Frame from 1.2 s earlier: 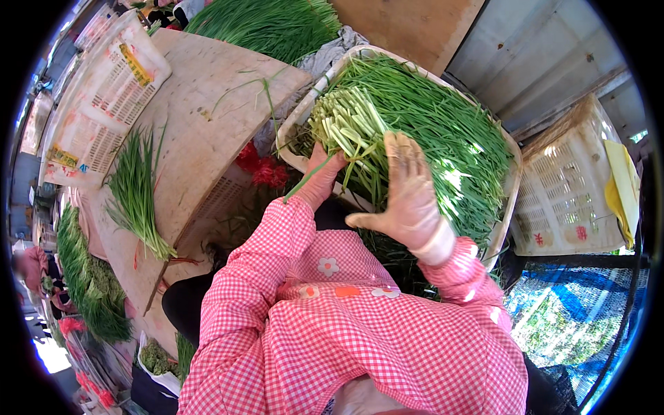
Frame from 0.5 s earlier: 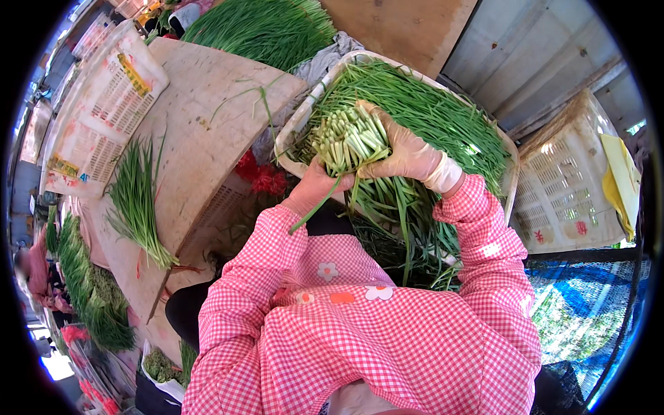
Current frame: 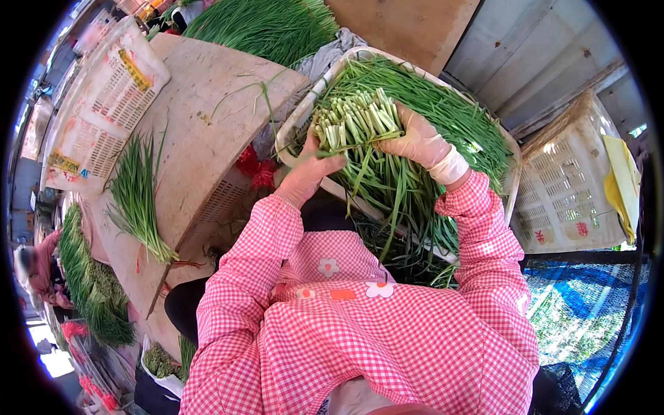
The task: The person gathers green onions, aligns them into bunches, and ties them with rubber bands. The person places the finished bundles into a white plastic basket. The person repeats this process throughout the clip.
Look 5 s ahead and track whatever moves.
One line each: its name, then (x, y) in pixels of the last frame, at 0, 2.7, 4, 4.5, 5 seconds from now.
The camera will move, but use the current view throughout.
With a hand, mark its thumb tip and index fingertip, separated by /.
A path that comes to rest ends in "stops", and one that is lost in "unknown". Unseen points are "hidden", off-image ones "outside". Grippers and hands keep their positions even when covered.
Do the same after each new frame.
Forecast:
large bunch of green onions: (373, 150) (260, 65) (214, 185) (225, 209) (165, 249)
left hand: (348, 157)/(333, 120) (217, 151)/(259, 146) (209, 253)/(233, 239) (200, 296)/(219, 285) (171, 327)/(183, 307)
right hand: (374, 143)/(374, 103) (125, 32)/outside (249, 99)/(247, 88) (241, 47)/(237, 54) outside

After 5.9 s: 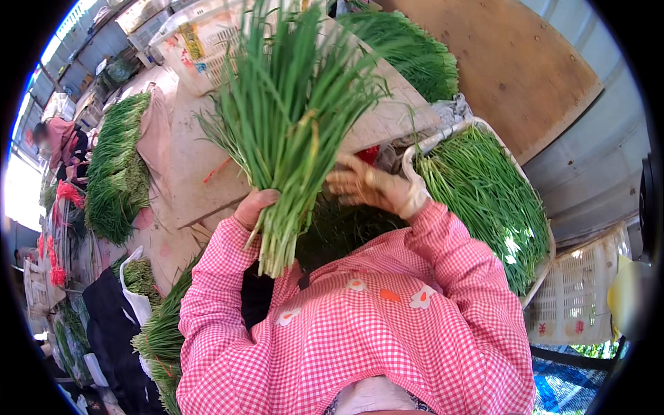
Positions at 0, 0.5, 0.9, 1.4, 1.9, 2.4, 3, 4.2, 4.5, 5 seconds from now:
large bunch of green onions: (290, 135) (339, 153) (333, 112) (334, 91) (294, 88) (257, 151) (264, 188) (266, 186) (250, 172) (255, 193)
left hand: (276, 195)/(303, 178) (346, 178)/(345, 148) (343, 56)/(341, 36) (345, 62)/(334, 37) (283, 54)/(284, 52) (202, 113)/(215, 111) (204, 147)/(215, 136) (207, 179)/(218, 171) (190, 199)/(198, 186) (193, 205)/(203, 193)
right hand: (368, 172)/(337, 159) (349, 116)/(340, 115) (332, 32)/(317, 26) (305, 53)/(307, 39) (338, 150)/(360, 116) (381, 219)/(387, 217) (356, 220)/(350, 226) (338, 226)/(333, 211) (382, 251)/(385, 244) (300, 257)/(300, 265)

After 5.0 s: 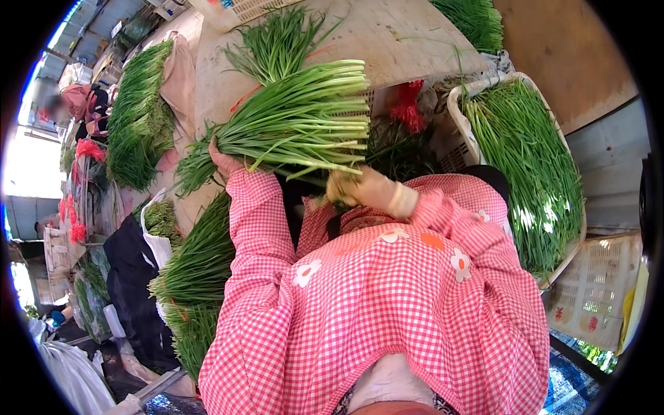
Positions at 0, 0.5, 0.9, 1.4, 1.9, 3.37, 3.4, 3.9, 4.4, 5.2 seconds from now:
large bunch of green onions: (282, 122) (289, 125) (292, 135) (293, 139) (290, 139) (281, 147) (282, 146) (280, 152) (280, 157) (279, 161)
left hand: (214, 137)/(224, 125) (218, 129)/(231, 118) (227, 124)/(238, 119) (225, 127)/(233, 121) (221, 132)/(236, 108) (214, 138)/(224, 128) (215, 137)/(225, 128) (214, 143)/(230, 120) (213, 153)/(221, 135) (201, 151)/(213, 140)
right hand: (331, 186)/(331, 196) (383, 120)/(377, 113) (377, 133)/(364, 128) (423, 133)/(422, 121) (373, 118)/(375, 129) (388, 131)/(379, 123) (382, 135)/(372, 126) (416, 151)/(418, 151) (370, 139)/(366, 138) (385, 150)/(376, 145)

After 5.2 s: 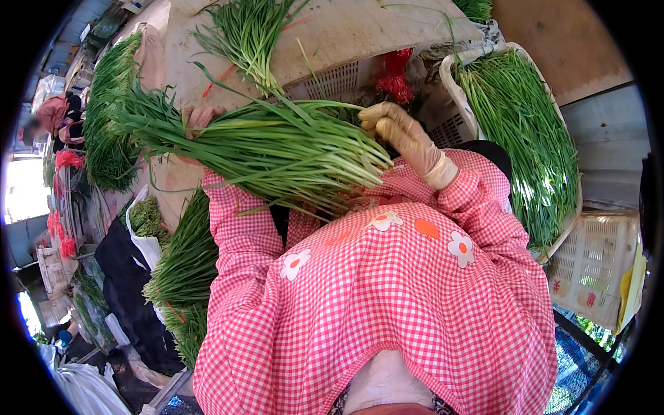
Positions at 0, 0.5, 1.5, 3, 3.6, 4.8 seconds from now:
large bunch of green onions: (259, 145) (267, 125) (259, 119) (257, 115) (266, 116) (263, 115)
left hand: (173, 145)/(185, 131) (185, 125)/(201, 116) (200, 106)/(218, 86) (183, 127)/(198, 100) (186, 124)/(202, 104) (199, 127)/(211, 108)
right hand: (379, 127)/(368, 121) (393, 100)/(383, 102) (331, 115)/(323, 119) (324, 116)/(320, 99) (407, 107)/(405, 113) (359, 60)/(351, 69)

